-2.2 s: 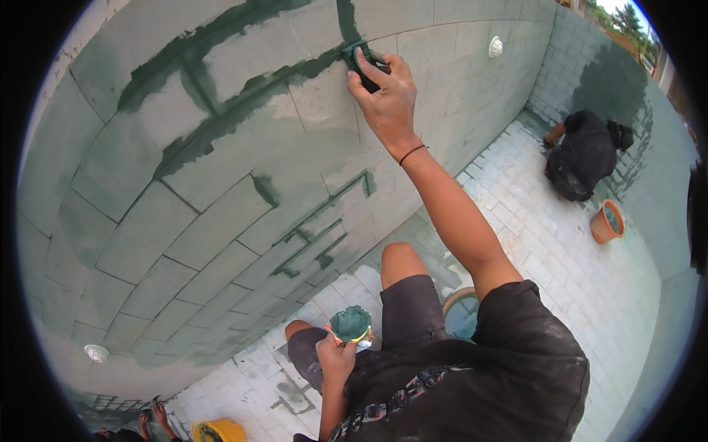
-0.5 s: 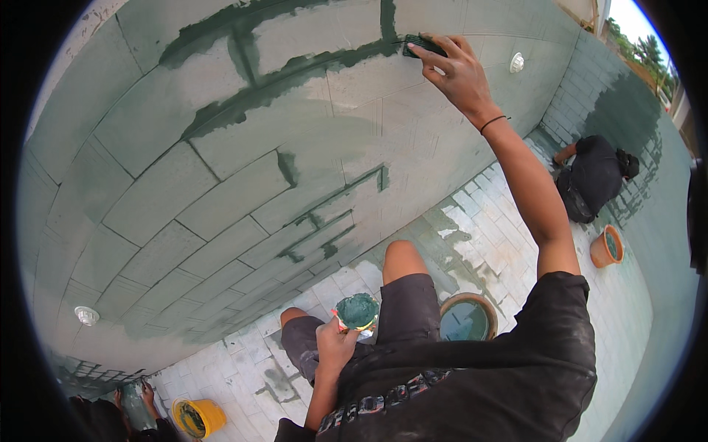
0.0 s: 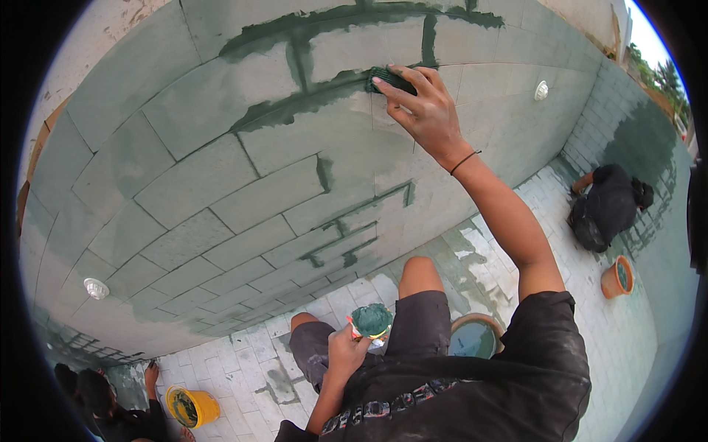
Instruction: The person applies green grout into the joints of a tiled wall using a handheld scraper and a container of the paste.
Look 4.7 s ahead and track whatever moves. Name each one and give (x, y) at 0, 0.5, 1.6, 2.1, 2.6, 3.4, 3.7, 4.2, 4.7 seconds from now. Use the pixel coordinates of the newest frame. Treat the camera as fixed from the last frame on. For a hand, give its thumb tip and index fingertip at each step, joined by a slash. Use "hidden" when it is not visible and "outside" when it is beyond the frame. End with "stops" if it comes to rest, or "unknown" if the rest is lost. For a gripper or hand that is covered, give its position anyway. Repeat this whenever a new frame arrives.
small dark grout scraper: (391, 81) (466, 129) (395, 315) (384, 317) (399, 314) (398, 96) (388, 92) (397, 106) (401, 94)
right hand: (395, 98)/(378, 83) (462, 142)/(459, 124) (397, 320)/(383, 306) (384, 322)/(388, 316) (393, 303)/(397, 314) (405, 110)/(386, 92) (396, 104)/(376, 91) (405, 117)/(385, 103) (410, 108)/(390, 94)

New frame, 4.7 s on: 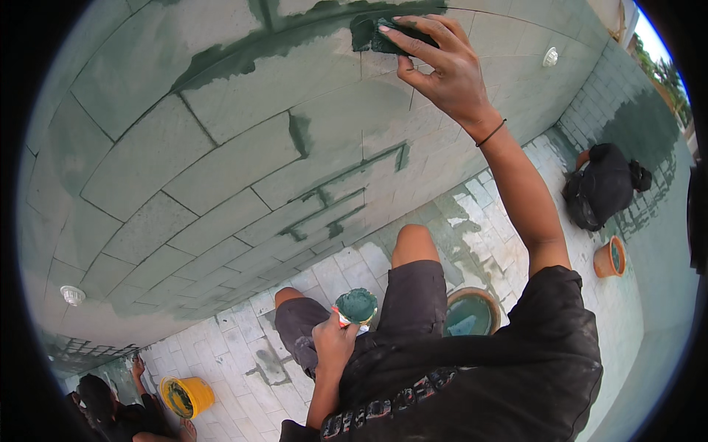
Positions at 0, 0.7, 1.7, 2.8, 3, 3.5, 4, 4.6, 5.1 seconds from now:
small dark grout scraper: (395, 38) (379, 65) (399, 108) (345, 120) (353, 112) (367, 102) (312, 129) (348, 118) (310, 119)
small cup of green grout: (356, 308) (360, 311) (366, 315) (345, 326) stops
left hand: (357, 319)/(347, 311) (363, 320)/(350, 312) (366, 324)/(355, 317) (349, 331)/(342, 322) stops
right hand: (405, 55)/(381, 36) (391, 81)/(367, 65) (393, 122)/(394, 92) (329, 129)/(340, 101) (336, 122)/(347, 94) (352, 113)/(364, 86) (301, 138)/(313, 109) (334, 132)/(338, 101) (315, 134)/(295, 115)

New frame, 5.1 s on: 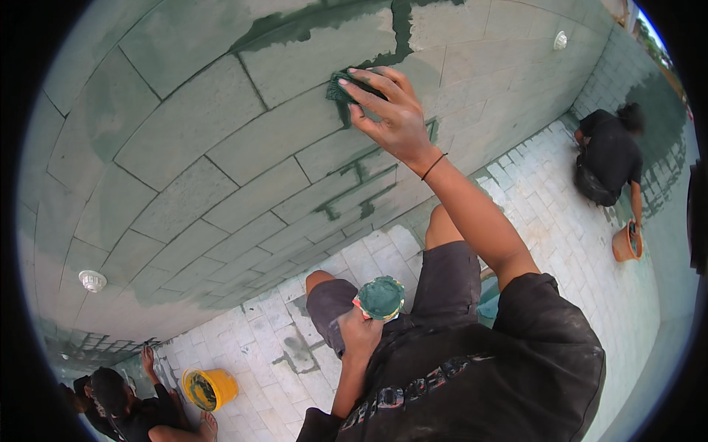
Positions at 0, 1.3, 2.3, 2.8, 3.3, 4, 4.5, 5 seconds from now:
small dark grout scraper: (354, 91) (433, 58) (412, 37) (417, 85) (424, 69) (440, 69) (436, 70) (449, 60)
left hand: (384, 305)/(377, 296) (390, 304)/(384, 297) (388, 303)/(382, 297) (391, 302)/(386, 295) (390, 303)/(384, 295) (390, 305)/(386, 298) (395, 305)/(391, 298) (398, 303)/(392, 296)
right hand: (358, 105)/(341, 86) (436, 72)/(422, 53) (398, 45)/(404, 23) (415, 90)/(414, 73) (415, 72)/(424, 54) (431, 71)/(439, 56) (425, 75)/(433, 58) (438, 66)/(445, 49)

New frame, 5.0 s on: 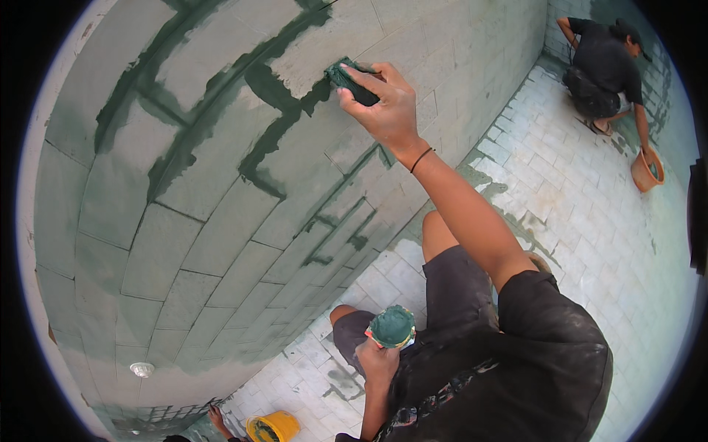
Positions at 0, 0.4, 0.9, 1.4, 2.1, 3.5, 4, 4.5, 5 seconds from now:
small dark grout scraper: (354, 83) (363, 84) (369, 72) (367, 78) (384, 58) (402, 56) (387, 47) (348, 80) (361, 88)
right hand: (346, 95)/(344, 73) (354, 95)/(354, 73) (361, 80)/(361, 59) (362, 90)/(362, 71) (377, 66)/(377, 45) (394, 63)/(395, 46) (386, 46)/(390, 61) (344, 73)/(353, 93) (358, 71)/(349, 79)

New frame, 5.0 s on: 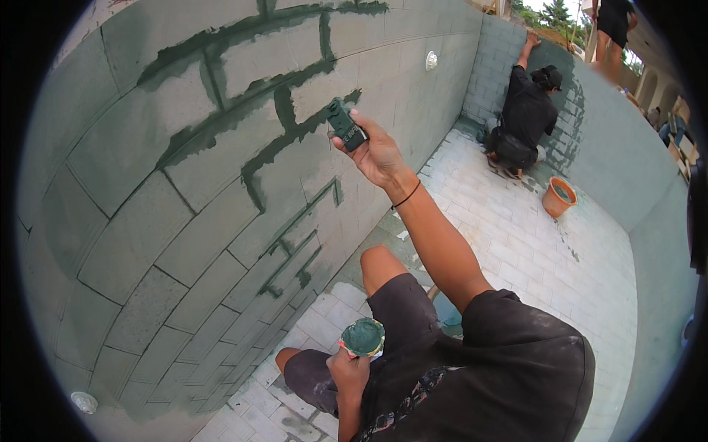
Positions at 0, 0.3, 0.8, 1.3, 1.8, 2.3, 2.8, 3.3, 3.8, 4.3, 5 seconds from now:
small dark grout scraper: (346, 126) (385, 75) (347, 73) (347, 67) (353, 67) (353, 62) (345, 71) (364, 60) (315, 100) (366, 70) (356, 64)
small cup of green grout: (363, 339) (359, 332) (361, 321) (364, 319) (369, 319) (367, 321) (369, 324) (368, 329) (364, 332) (352, 328) (350, 326)
left hand: (367, 344)/(359, 339) (367, 335)/(359, 330) (370, 324)/(362, 322) (367, 325)/(364, 318) (376, 324)/(366, 322) (373, 326)/(363, 323) (372, 330)/(365, 324) (374, 333)/(366, 327) (370, 337)/(362, 333) (359, 332)/(353, 329) (359, 330)/(353, 324)
right hand: (349, 112)/(337, 118) (380, 76)/(378, 65) (334, 80)/(338, 62) (341, 71)/(342, 56) (347, 73)/(346, 58) (346, 67)/(349, 56) (332, 78)/(334, 63) (357, 63)/(357, 66) (317, 81)/(318, 92) (362, 73)/(365, 64) (353, 68)/(353, 59)

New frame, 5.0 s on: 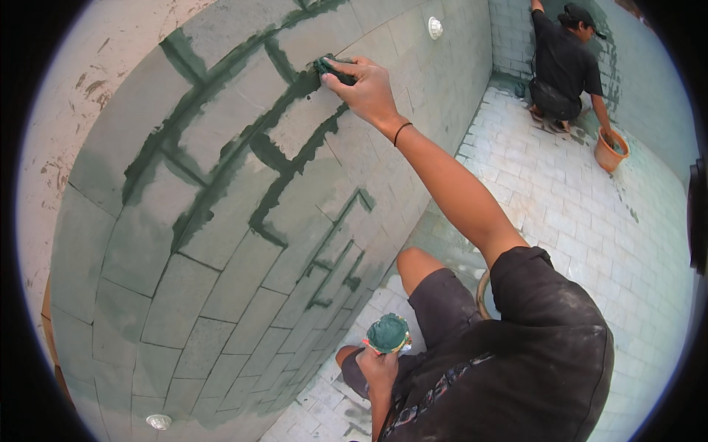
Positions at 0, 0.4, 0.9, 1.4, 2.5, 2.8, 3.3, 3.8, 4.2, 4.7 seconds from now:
small dark grout scraper: (335, 72) (342, 73) (333, 76) (335, 69) (344, 97) (339, 66) (330, 159) (438, 279) (427, 284) (412, 296)
small cup of green grout: (387, 335) (390, 331) (395, 331) (389, 337) (405, 334) (404, 337) (400, 335) (394, 340) stops
left hand: (396, 338)/(390, 333) (398, 336)/(393, 330) (402, 335)/(394, 330) (395, 340)/(390, 337) (412, 339)/(405, 333) (411, 341)/(402, 337) (406, 339)/(401, 333) (401, 345)/(393, 341) (413, 347)/(401, 340) (395, 352)/(391, 352)
right hand: (331, 79)/(331, 66) (334, 84)/(332, 69) (325, 89)/(322, 71) (329, 62)/(335, 70) (338, 103)/(337, 88) (332, 68)/(336, 74) (329, 162)/(326, 161) (442, 274)/(432, 269) (432, 285)/(418, 276) (419, 303)/(406, 291)

